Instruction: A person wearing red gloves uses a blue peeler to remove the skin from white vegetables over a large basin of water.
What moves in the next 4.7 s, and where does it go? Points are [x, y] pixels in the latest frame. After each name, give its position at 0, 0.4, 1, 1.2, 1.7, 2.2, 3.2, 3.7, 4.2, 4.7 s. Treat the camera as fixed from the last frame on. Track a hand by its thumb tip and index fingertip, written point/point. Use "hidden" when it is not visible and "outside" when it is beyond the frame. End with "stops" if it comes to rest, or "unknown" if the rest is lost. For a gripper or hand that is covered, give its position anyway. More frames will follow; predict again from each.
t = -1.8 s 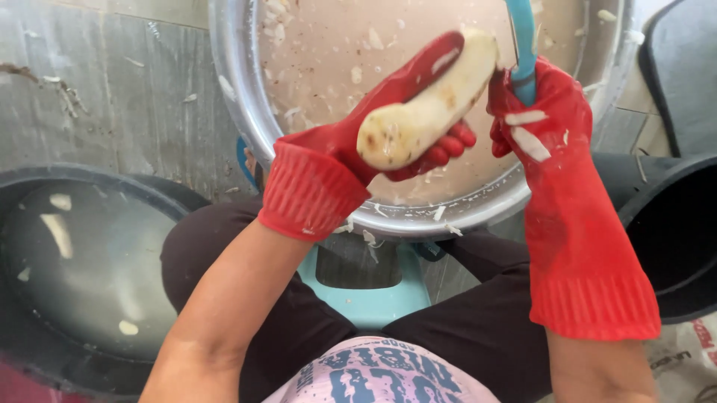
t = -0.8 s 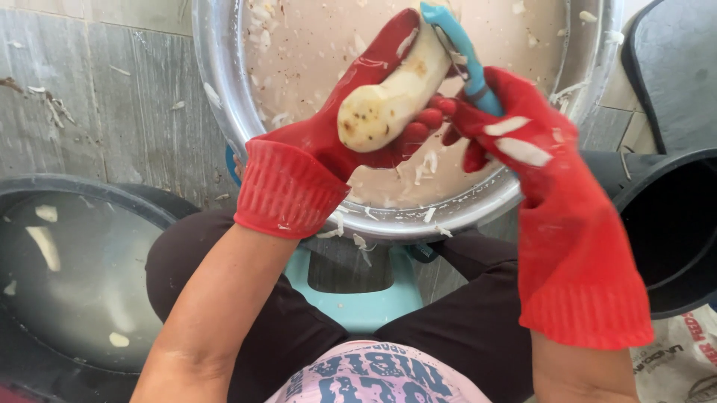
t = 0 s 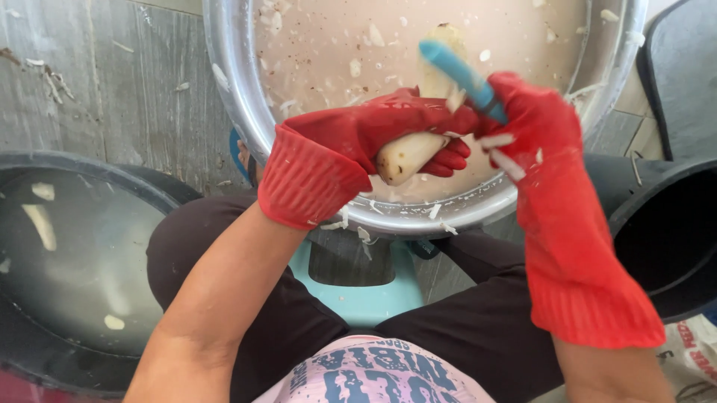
long white root vegetable: [431, 118] [424, 129] [441, 128] [440, 113] [460, 134] [454, 100] [444, 133] [435, 116] [437, 104] [447, 118]
blue peeler: [470, 84] [455, 88] [508, 65] [518, 62] [537, 85] [561, 59] [513, 74] [457, 103] [463, 104] [516, 83]
left hand: [470, 121]/[470, 139] [463, 151]/[460, 163] [468, 159]/[463, 164] [469, 140]/[467, 134] [421, 148]/[434, 160] [473, 140]/[468, 158] [456, 169]/[434, 176] [439, 148]/[445, 140] [433, 142]/[449, 145] [446, 157]/[437, 120]
right hand: [491, 114]/[500, 119] [487, 101]/[475, 108] [495, 100]/[494, 103] [494, 97]/[502, 95] [502, 107]/[472, 70] [516, 54]/[522, 46] [506, 116]/[492, 111] [477, 133]/[470, 135] [477, 159]/[458, 152] [497, 103]/[495, 116]

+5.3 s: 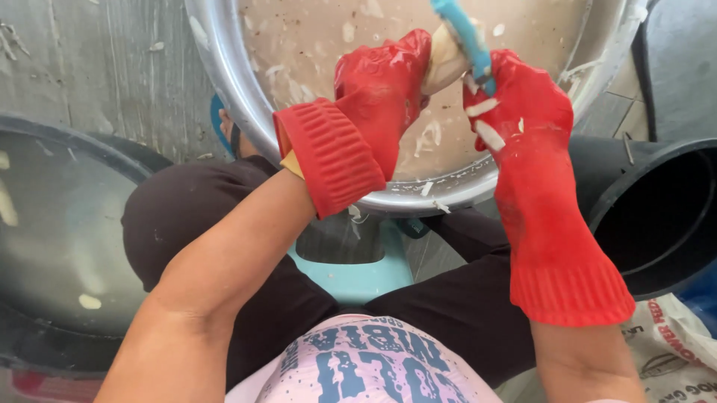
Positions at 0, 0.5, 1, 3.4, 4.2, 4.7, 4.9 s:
long white root vegetable: [440, 67] [438, 75] [424, 72] [428, 66] [458, 63] [476, 54] [473, 5]
blue peeler: [475, 50] [510, 43] [454, 53] [432, 75] [503, 37] [555, 60] [570, 71]
left hand: [421, 82]/[405, 72] [417, 107]/[405, 73] [411, 107]/[398, 68] [348, 101]/[345, 77] [480, 97]/[472, 87] [522, 63]/[510, 90] [524, 15]/outside
right hand: [484, 76]/[479, 89] [500, 67]/[486, 70] [470, 95]/[452, 96] [458, 97]/[440, 97] [486, 84]/[489, 90] [530, 15]/[535, 34] [543, 29]/[530, 29]

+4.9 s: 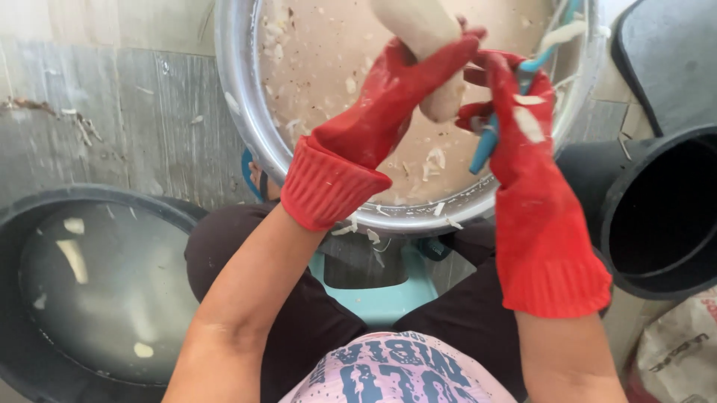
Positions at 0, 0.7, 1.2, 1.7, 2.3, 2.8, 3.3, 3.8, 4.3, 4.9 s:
long white root vegetable: [431, 47] [410, 179] [394, 179] [423, 77] [440, 65] [450, 67] [412, 86] [384, 53] [396, 55] [398, 109]
blue peeler: [521, 84] [471, 143] [469, 127] [465, 32] [473, 41] [490, 26] [463, 29] [472, 70] [475, 75] [475, 66]
left hand: [469, 49]/[478, 24] [425, 219]/[409, 171] [435, 217]/[407, 155] [426, 114]/[405, 61] [435, 86]/[425, 53] [459, 84]/[461, 52] [459, 63]/[456, 42] [427, 35]/outside [437, 39]/outside [440, 102]/[420, 62]
right hand: [488, 56]/[484, 57] [448, 135]/[434, 134] [436, 151]/[440, 144] [448, 71]/[449, 87] [456, 61]/[451, 69] [486, 66]/[467, 82] [479, 79]/[449, 65] [453, 84]/[464, 120] [460, 99]/[480, 134] [447, 108]/[457, 113]

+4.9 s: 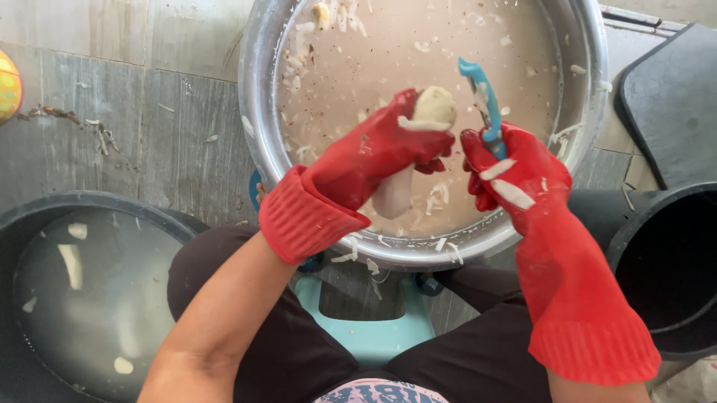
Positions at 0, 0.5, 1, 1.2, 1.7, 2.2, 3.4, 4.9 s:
long white root vegetable: [414, 146] [428, 122] [432, 115] [433, 119] [434, 124] [421, 131] [377, 107] [376, 210]
blue peeler: [490, 112] [456, 114] [476, 109] [459, 114] [453, 112] [447, 109] [430, 106] [387, 213]
left hand: [456, 143]/[438, 105] [444, 130]/[453, 121] [427, 139]/[440, 112] [446, 128]/[451, 103] [443, 138]/[441, 89] [419, 134]/[435, 107] [339, 121]/[361, 104] [391, 225]/[379, 201]
right hand: [461, 148]/[470, 154] [467, 151]/[463, 151] [476, 178]/[472, 151] [467, 179]/[445, 151] [471, 164]/[454, 159] [470, 154]/[454, 159] [436, 156]/[441, 159] [387, 255]/[396, 244]

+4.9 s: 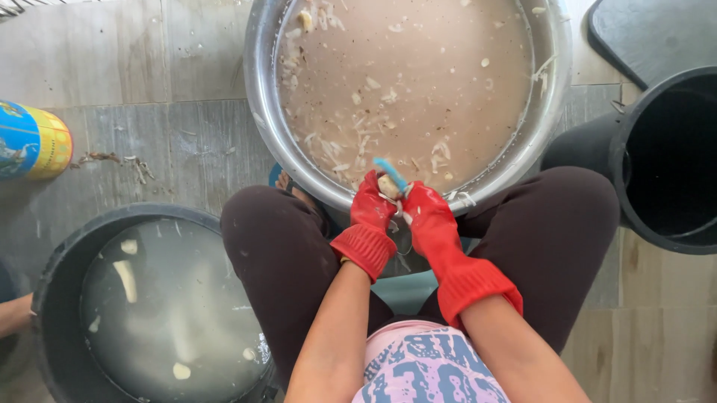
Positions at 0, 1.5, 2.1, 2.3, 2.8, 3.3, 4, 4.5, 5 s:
long white root vegetable: [388, 187] [387, 191] [387, 194] [389, 192] [413, 204] [409, 197] stops
blue peeler: [395, 178] [395, 181] [404, 180] [397, 177] [421, 186] [409, 187] [429, 180] [426, 190] [426, 191]
left hand: [404, 198]/[389, 179] [401, 195]/[386, 176] [398, 201]/[389, 187] [399, 218]/[395, 194] [412, 193]/[407, 191] [410, 192]/[405, 191] [406, 199]/[402, 192] [409, 197]/[406, 191] [408, 196]/[408, 189]
right hand: [404, 216]/[410, 206] [402, 219]/[408, 213] [397, 215]/[402, 215] [404, 208]/[407, 203] [425, 219]/[430, 212] [423, 217]/[431, 212] [423, 193]/[438, 189] [438, 200]/[446, 232] [431, 207]/[441, 231]

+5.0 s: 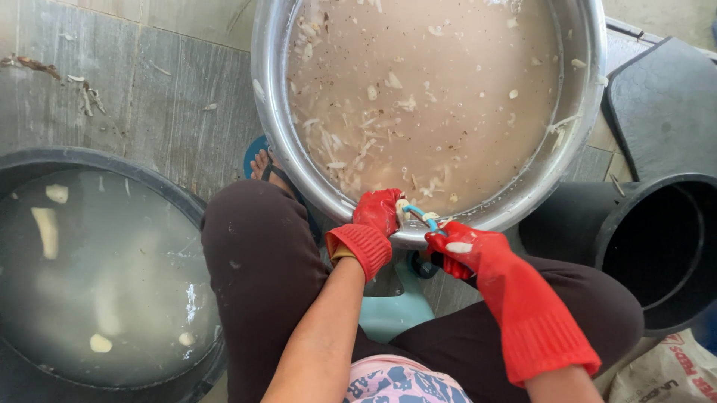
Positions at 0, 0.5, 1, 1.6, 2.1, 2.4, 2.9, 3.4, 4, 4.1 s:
long white root vegetable: [401, 208] [401, 209] [412, 203] [394, 206] [397, 196] [411, 175] [409, 169] [426, 130] [474, 84] [464, 60]
blue peeler: [427, 221] [423, 227] [422, 197] [426, 206] [421, 186] [438, 177] [428, 164] [455, 124] [451, 52] [450, 44]
left hand: [401, 213]/[402, 205] [395, 203]/[403, 205] [404, 220]/[406, 200] [403, 220]/[402, 216] [407, 201]/[402, 197] [425, 187]/[404, 177] [422, 182]/[405, 173] [457, 144]/[420, 129] [489, 83]/[455, 68] [494, 69]/[466, 53]
right hand: [429, 240]/[432, 265] [407, 219]/[412, 222] [414, 227]/[417, 225] [415, 230]/[420, 240] [409, 221]/[417, 229] [425, 191]/[421, 210] [416, 205]/[410, 218] [440, 129]/[437, 153] [469, 121]/[460, 124] [459, 134]/[460, 110]

